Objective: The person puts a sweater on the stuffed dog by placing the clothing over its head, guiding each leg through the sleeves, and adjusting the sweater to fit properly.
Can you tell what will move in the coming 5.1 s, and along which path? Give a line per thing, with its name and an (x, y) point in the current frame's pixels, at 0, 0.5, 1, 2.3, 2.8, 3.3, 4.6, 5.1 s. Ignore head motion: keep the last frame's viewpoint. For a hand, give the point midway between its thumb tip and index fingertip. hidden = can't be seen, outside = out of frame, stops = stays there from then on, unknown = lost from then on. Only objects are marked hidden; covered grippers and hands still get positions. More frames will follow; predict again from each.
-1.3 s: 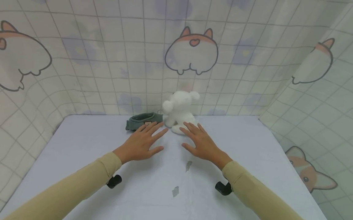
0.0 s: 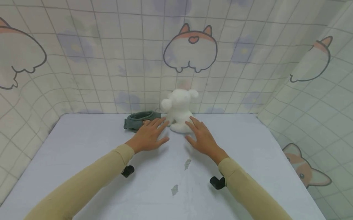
white plush dog: (180, 111) (180, 111) (180, 111) (179, 110) (181, 112) (186, 117) (188, 117) (186, 112)
left hand: (169, 129) (169, 126) (170, 125) (171, 122) (171, 120) (171, 115) (175, 115) (175, 115)
right hand: (185, 128) (186, 126) (183, 125) (184, 117) (187, 116) (192, 121) (191, 121) (191, 115)

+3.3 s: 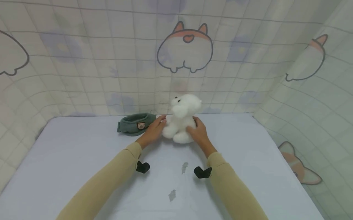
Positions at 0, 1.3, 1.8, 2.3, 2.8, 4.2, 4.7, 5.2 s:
white plush dog: (182, 119) (184, 118) (182, 113) (184, 113) (181, 114) (175, 118) stops
left hand: (166, 117) (170, 117) (171, 116) (171, 115) (171, 119) (167, 121) (165, 124) (163, 128)
right hand: (189, 122) (188, 123) (187, 117) (186, 118) (183, 120) (181, 127) (183, 127) (186, 132)

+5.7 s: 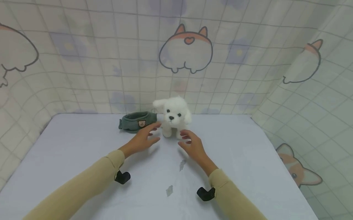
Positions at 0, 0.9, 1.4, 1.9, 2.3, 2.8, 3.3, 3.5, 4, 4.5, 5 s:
green dog sweater with patch: (138, 121) (138, 121) (138, 121) (138, 121) (138, 121) (138, 121) (136, 122) (136, 122) (136, 122) (134, 127) (133, 136)
left hand: (161, 130) (149, 131) (143, 127) (136, 125) (131, 123) (127, 120) (126, 119) (126, 118) (128, 118) (126, 121) (126, 124)
right hand: (179, 136) (163, 135) (157, 133) (150, 129) (149, 125) (148, 121) (147, 118) (146, 117) (146, 115) (142, 119) (141, 124)

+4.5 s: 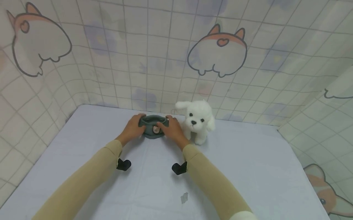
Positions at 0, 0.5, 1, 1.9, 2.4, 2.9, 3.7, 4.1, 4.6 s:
green dog sweater with patch: (153, 126) (152, 135) (153, 137) (156, 138) (167, 137) (181, 136) (195, 127) (196, 124) (198, 124)
left hand: (146, 119) (146, 122) (148, 125) (154, 129) (166, 127) (179, 125) (188, 120) (187, 116) (191, 112)
right hand: (163, 118) (161, 124) (161, 130) (164, 130) (174, 131) (189, 132) (208, 127) (210, 118) (208, 116)

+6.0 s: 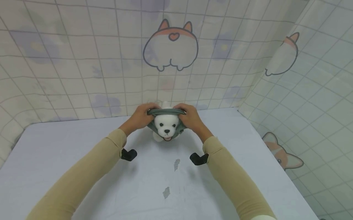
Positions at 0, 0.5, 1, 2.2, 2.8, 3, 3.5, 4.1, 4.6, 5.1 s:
white plush dog: (167, 123) (167, 123) (167, 123) (167, 123) (164, 119) (163, 120) (164, 119) (163, 120) (165, 125) (163, 131)
green dog sweater with patch: (167, 119) (166, 118) (166, 122) (165, 129) (164, 129) (163, 129) (163, 125) (159, 123) (161, 126) (161, 132)
left hand: (158, 113) (158, 114) (157, 115) (152, 119) (159, 126) (159, 127) (156, 126) (149, 123) stops
right hand: (175, 112) (175, 113) (172, 116) (180, 108) (161, 106) (159, 108) (165, 106) (174, 107) (180, 116) (179, 127)

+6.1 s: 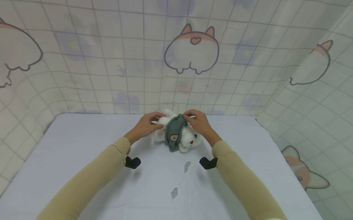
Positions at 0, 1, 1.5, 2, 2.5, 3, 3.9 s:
green dog sweater with patch: (175, 132) (176, 133) (174, 133) (174, 134) (172, 134) (171, 135) (170, 137)
right hand: (183, 116) (184, 119) (180, 122) (179, 122) (177, 121) (176, 124) (179, 118)

